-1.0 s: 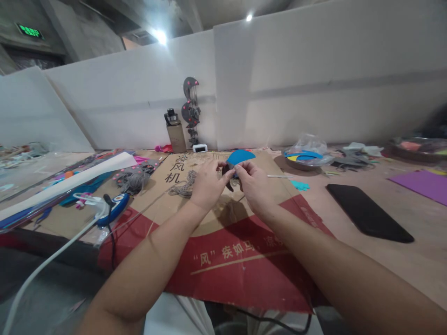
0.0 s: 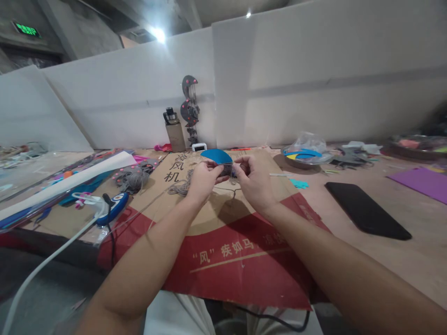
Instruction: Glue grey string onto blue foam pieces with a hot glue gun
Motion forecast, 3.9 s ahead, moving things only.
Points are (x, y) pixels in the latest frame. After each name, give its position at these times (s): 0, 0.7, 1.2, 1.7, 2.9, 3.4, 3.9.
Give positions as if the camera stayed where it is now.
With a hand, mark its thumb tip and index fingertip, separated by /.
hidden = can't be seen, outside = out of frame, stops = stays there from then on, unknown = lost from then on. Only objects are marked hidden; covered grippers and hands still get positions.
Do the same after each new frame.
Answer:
blue foam crescent: (219, 157) (221, 157) (220, 157) (220, 156) (221, 154) (208, 151) (203, 150)
blue hot glue gun: hidden hidden hidden hidden hidden (237, 174) (248, 168)
loose grey string: (182, 186) (180, 187) (178, 188) (177, 188) (177, 188) (205, 190) (206, 192)
left hand: (225, 164)/(219, 164) (223, 164)/(219, 165) (221, 163)/(220, 164) (220, 164)/(220, 165) (220, 161)/(219, 162) (208, 158)/(207, 159) (202, 156)/(201, 156)
right hand: (235, 165)/(236, 164) (238, 162)/(237, 161) (235, 165)/(233, 161) (235, 166)/(232, 163) (235, 166)/(235, 164) (240, 164)/(242, 173) (246, 176)/(248, 175)

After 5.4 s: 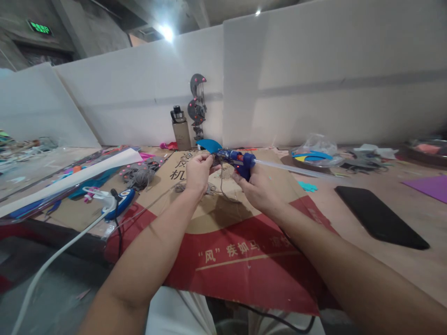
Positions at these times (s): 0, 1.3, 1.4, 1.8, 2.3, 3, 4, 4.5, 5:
blue foam crescent: (211, 147) (208, 146) (210, 147) (213, 147) (225, 147) (230, 153) stops
blue hot glue gun: (241, 161) (249, 155) (253, 155) (250, 171) (249, 173) (247, 176) stops
loose grey string: (212, 190) (209, 190) (210, 190) (211, 190) (219, 189) (223, 190) stops
left hand: (216, 155)/(214, 158) (209, 153)/(209, 155) (210, 153)/(210, 155) (215, 153)/(213, 157) (225, 156)/(223, 156) (231, 158)/(228, 162) (230, 161)/(227, 162) stops
right hand: (232, 172)/(231, 166) (238, 169)/(241, 167) (240, 166)/(243, 167) (244, 177)/(246, 179) (233, 169)/(242, 165) (246, 159)/(245, 162) (244, 162)/(248, 164) stops

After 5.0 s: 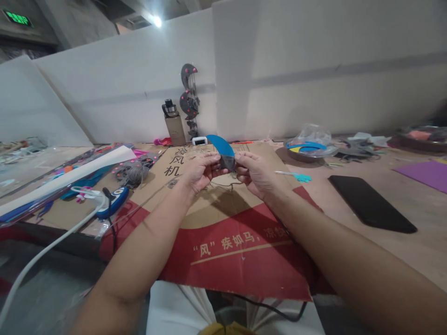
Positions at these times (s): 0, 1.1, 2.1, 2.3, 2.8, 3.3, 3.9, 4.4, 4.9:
blue foam crescent: (223, 149) (223, 149) (234, 147) (235, 148) (222, 144) (166, 131) (168, 131) (199, 134) (202, 139)
blue hot glue gun: (240, 170) (240, 170) (240, 170) (240, 170) (240, 170) (240, 170) (240, 170) (245, 170) (252, 153)
loose grey string: (218, 184) (184, 180) (186, 180) (184, 180) (178, 183) (191, 181) (192, 182) (200, 189) (201, 187)
left hand: (221, 157)/(222, 155) (236, 165)/(226, 160) (233, 158)/(229, 158) (229, 157)/(227, 159) (214, 150)/(212, 153) (163, 142)/(161, 142) (167, 142)/(168, 142) (192, 143)/(190, 146) (196, 146)/(191, 151)
right hand: (234, 156)/(239, 160) (234, 156)/(236, 160) (231, 158)/(233, 163) (231, 160)/(231, 163) (226, 163)/(228, 167) (223, 166)/(223, 171) (230, 176)/(230, 189) (247, 181)/(249, 181) (247, 163)/(249, 160)

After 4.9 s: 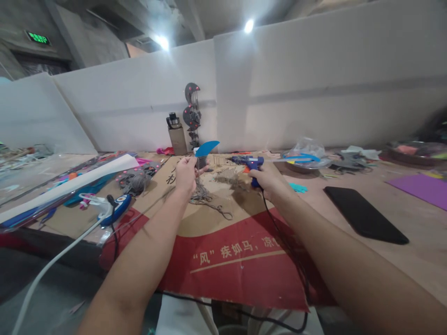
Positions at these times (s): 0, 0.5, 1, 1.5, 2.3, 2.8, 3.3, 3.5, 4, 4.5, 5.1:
blue foam crescent: (205, 150) (211, 154) (216, 153) (214, 153) (211, 151) (210, 150) (217, 152) (217, 154) (229, 159) (234, 158) (235, 158)
blue hot glue gun: (251, 164) (238, 160) (233, 164) (233, 165) (235, 163) (239, 162) (248, 174) (246, 178) (260, 179) hidden hidden
loose grey string: (203, 195) (202, 197) (202, 197) (202, 197) (201, 197) (201, 196) (205, 200) (205, 199) (214, 202) (218, 198) (220, 197)
left hand: (199, 156)/(194, 161) (204, 160)/(200, 160) (207, 160)/(204, 162) (205, 159)/(204, 161) (201, 157)/(200, 159) (201, 156)/(198, 159) (206, 158)/(203, 160) (208, 159)/(205, 160) (218, 164)/(216, 164) (221, 162)/(217, 164) (222, 164)/(219, 166)
right hand: (246, 173)/(248, 170) (230, 174)/(229, 174) (229, 177)/(228, 168) (229, 177)/(227, 170) (232, 175)/(231, 164) (234, 173)/(232, 172) (245, 180)/(253, 181) (247, 177)/(256, 179) (226, 174)/(227, 171) (239, 165)/(238, 165) (237, 166)/(237, 170)

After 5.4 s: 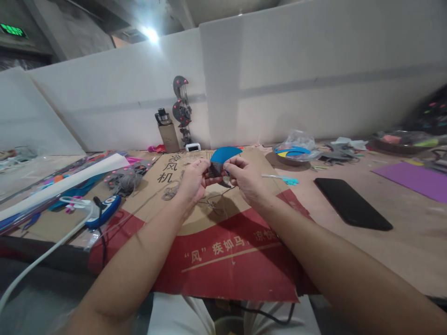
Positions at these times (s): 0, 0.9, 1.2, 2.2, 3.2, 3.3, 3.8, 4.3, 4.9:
blue foam crescent: (223, 155) (208, 155) (210, 156) (211, 162) (217, 155) (217, 155) (204, 152) (188, 149) (193, 148)
blue hot glue gun: (249, 175) (249, 175) (249, 175) (249, 175) (249, 175) (249, 175) (249, 175) (248, 166) (246, 158)
loose grey string: (208, 195) (175, 191) (174, 191) (170, 193) (174, 192) (174, 192) (200, 194) (197, 195) (195, 194)
left hand: (213, 162)/(211, 164) (217, 165)/(214, 167) (219, 163)/(214, 168) (217, 169)/(217, 173) (222, 163)/(220, 169) (221, 163)/(220, 169) (208, 158)/(207, 163) (191, 153)/(192, 154) (198, 155)/(199, 157)

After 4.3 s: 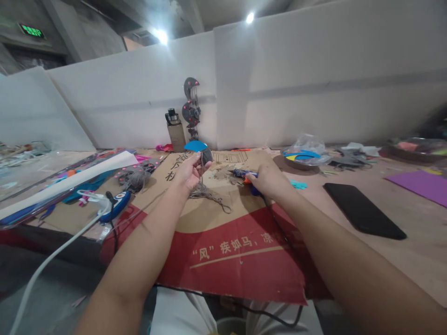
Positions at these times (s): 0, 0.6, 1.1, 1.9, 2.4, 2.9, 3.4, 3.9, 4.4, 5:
blue foam crescent: (198, 148) (203, 147) (205, 149) (206, 149) (205, 148) (204, 147) (218, 151) (228, 156) stops
blue hot glue gun: (244, 166) (255, 159) (249, 160) (235, 160) (236, 160) (242, 156) (243, 176) (240, 176) stops
loose grey string: (205, 194) (203, 193) (202, 191) (202, 191) (202, 191) (202, 192) (212, 196) stops
left hand: (200, 152)/(201, 153) (207, 154)/(208, 157) (211, 156)/(209, 163) (211, 157)/(211, 163) (208, 155)/(208, 160) (209, 153)/(209, 159) (219, 159)/(220, 161) (226, 164)/(229, 164) (226, 163)/(226, 163) (224, 162)/(225, 165)

